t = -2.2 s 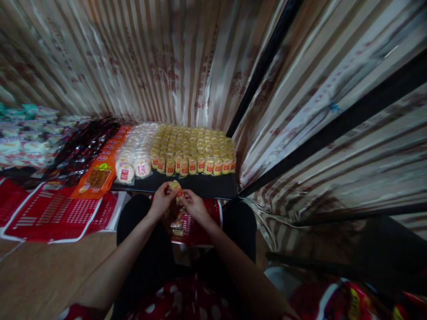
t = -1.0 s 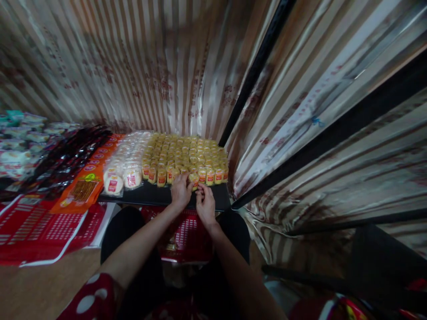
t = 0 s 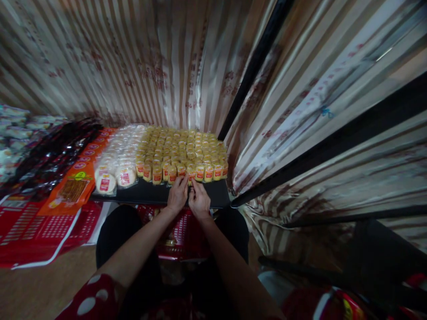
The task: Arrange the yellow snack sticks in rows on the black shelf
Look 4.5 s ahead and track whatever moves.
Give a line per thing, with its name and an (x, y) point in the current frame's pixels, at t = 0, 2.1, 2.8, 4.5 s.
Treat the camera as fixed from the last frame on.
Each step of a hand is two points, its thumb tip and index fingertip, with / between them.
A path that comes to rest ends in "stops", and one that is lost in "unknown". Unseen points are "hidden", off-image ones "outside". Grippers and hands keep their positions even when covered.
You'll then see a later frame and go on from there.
yellow snack stick with red label: hidden (169, 217) (173, 203) (181, 176)
left hand: (185, 185)/(189, 175) (174, 225)/(174, 222) (174, 207)/(174, 202) (181, 185)/(182, 184)
right hand: (193, 191)/(190, 179) (179, 214)/(177, 218) (184, 202)/(181, 190) (193, 194)/(189, 180)

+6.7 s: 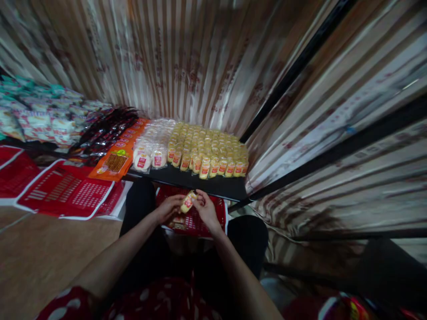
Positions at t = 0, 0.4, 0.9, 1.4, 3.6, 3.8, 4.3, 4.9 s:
yellow snack stick with red label: (189, 202) (181, 181) (191, 178) (224, 174) (223, 171) stops
yellow snack stick with red label: hidden hidden hidden hidden hidden hidden (193, 213) (204, 196)
left hand: (186, 203)/(189, 199) (178, 185)/(180, 180) (189, 182)/(189, 177) (221, 184)/(225, 176) unknown
right hand: (193, 198)/(195, 191) (183, 183)/(185, 173) (193, 184)/(193, 177) (226, 179)/(226, 173) (187, 216)/(186, 217) (194, 211)/(192, 213) (204, 203)/(204, 208) (215, 199)/(214, 194)

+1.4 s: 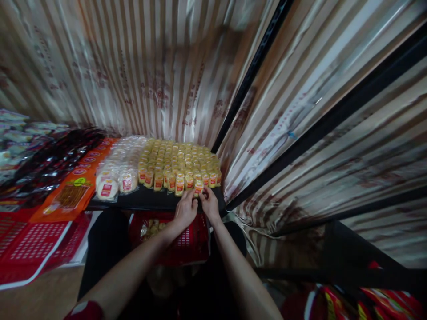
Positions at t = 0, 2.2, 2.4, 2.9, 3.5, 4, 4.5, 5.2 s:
yellow snack stick with red label: hidden hidden hidden (177, 236) (188, 214) (195, 202) (205, 193) (207, 185)
right hand: (201, 194)/(200, 187) (167, 240)/(166, 242) (174, 233)/(171, 236) (181, 224)/(182, 230) (190, 219)/(189, 213) (197, 208)/(196, 201) (210, 196)/(212, 186) (210, 193)/(211, 185)

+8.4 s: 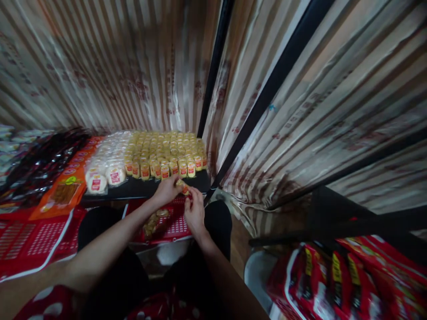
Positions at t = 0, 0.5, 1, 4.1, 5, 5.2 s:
yellow snack stick with red label: (183, 187) (206, 165) (206, 162) (205, 166) stops
yellow snack stick with red label: hidden hidden hidden (165, 225) (187, 184) (193, 178)
left hand: (181, 186)/(181, 179) (205, 167)/(206, 160) (208, 162)/(209, 162) (162, 231)/(168, 226) (192, 183)/(188, 182) (198, 175)/(192, 174)
right hand: (189, 200)/(187, 189) (200, 187)/(206, 173) (201, 182)/(206, 170) (166, 221)/(167, 223) (192, 193)/(192, 186) (197, 187)/(197, 180)

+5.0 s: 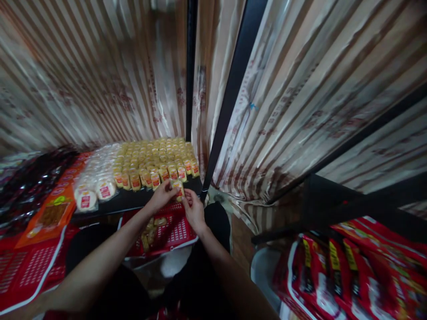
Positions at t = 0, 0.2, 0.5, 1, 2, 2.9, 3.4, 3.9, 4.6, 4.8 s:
yellow snack stick with red label: (178, 189) (183, 183) (180, 168) (188, 169) stops
yellow snack stick with red label: hidden hidden hidden hidden hidden hidden hidden (152, 228) (159, 219) (162, 214)
left hand: (181, 188)/(177, 187) (186, 179)/(181, 179) (179, 162)/(175, 160) (187, 167)/(186, 163) (187, 167)/(186, 165) unknown
right hand: (183, 198)/(183, 191) (188, 191)/(188, 184) (187, 189)/(188, 177) (186, 191)/(181, 182) (189, 187)/(188, 173) unknown

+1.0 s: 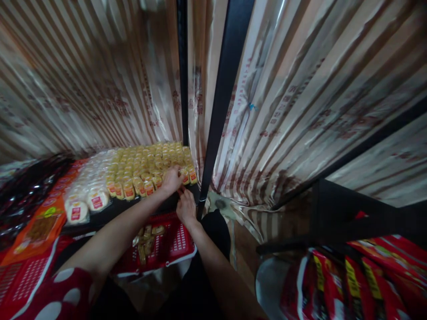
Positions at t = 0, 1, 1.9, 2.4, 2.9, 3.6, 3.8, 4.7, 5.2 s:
yellow snack stick with red label: hidden hidden hidden hidden (151, 240) (156, 231) (158, 225) (191, 180) (195, 180)
right hand: (182, 200)/(177, 190) (185, 196)/(184, 180) unknown

